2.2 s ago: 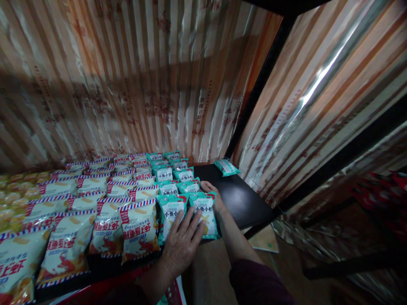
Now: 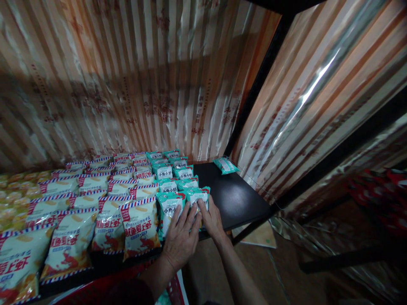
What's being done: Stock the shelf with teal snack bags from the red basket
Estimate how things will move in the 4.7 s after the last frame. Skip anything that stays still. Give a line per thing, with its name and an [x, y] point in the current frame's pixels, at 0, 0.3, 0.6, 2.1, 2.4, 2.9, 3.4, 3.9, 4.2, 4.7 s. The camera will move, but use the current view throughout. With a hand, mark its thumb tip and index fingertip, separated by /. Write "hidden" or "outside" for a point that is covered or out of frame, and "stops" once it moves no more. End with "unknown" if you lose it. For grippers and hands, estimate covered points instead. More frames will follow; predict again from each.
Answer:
left hand: [199, 229]/[202, 214] [199, 229]/[201, 213] [198, 229]/[201, 213] [196, 230]/[199, 214] [198, 231]/[199, 213] [197, 232]/[201, 216] [198, 233]/[201, 220] [199, 235]/[203, 223] stops
right hand: [201, 200]/[199, 197] [200, 200]/[199, 197] [200, 199]/[199, 198] [201, 204]/[203, 192] [200, 204]/[201, 193] [206, 208]/[212, 195] [208, 200]/[210, 190] [211, 206]/[213, 195] [211, 201]/[212, 191] [217, 209]/[217, 197]

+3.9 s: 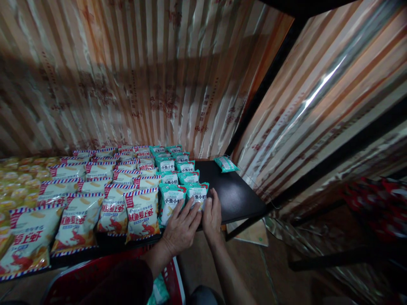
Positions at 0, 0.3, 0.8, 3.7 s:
left hand: [197, 225]/[202, 215] [197, 224]/[201, 214] [196, 225]/[202, 216] outside/[107, 292]
right hand: [210, 199]/[212, 190] [210, 195]/[211, 187] [216, 203]/[216, 192] [131, 279]/[135, 272]

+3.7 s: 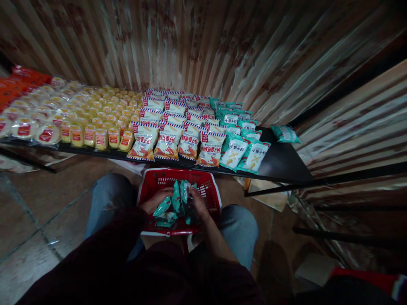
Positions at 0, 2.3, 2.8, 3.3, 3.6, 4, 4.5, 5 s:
left hand: [175, 194]/[176, 189] [162, 198]/[158, 195] [164, 208]/[165, 211] [166, 209]/[168, 210] [170, 205]/[172, 206] [167, 185]/[168, 188] [168, 184]/[173, 187] [165, 192]/[169, 190]

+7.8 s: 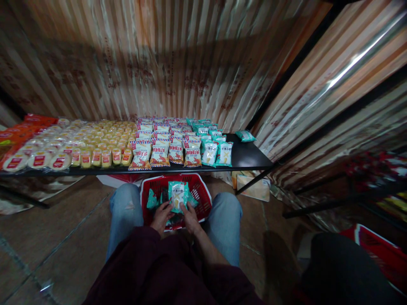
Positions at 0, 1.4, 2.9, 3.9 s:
left hand: [174, 203]/[171, 202] [171, 199]/[168, 200] [171, 191]/[172, 196] [175, 194]/[175, 197]

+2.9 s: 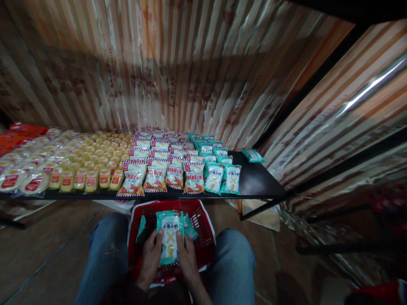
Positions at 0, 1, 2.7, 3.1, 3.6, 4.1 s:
teal snack bag: [170, 236] [175, 226] [174, 230] [183, 226] [187, 226] [188, 224]
left hand: [164, 229]/[166, 233] [170, 234]/[170, 234] [175, 236]/[174, 231] [180, 229]/[176, 225] [193, 230]/[184, 226] [188, 227]/[185, 224]
right hand: [179, 232]/[172, 233] [185, 228]/[180, 227] [181, 240]/[181, 229] [195, 230]/[187, 221] [199, 232]/[196, 225] [194, 230]/[186, 222]

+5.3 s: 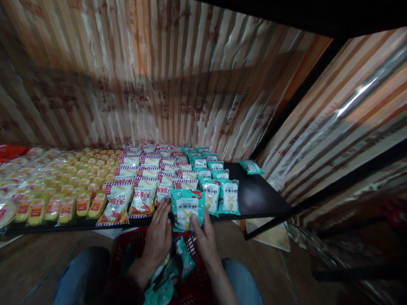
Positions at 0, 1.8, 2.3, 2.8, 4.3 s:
teal snack bag: hidden [171, 255] [168, 279] [163, 271] [183, 227]

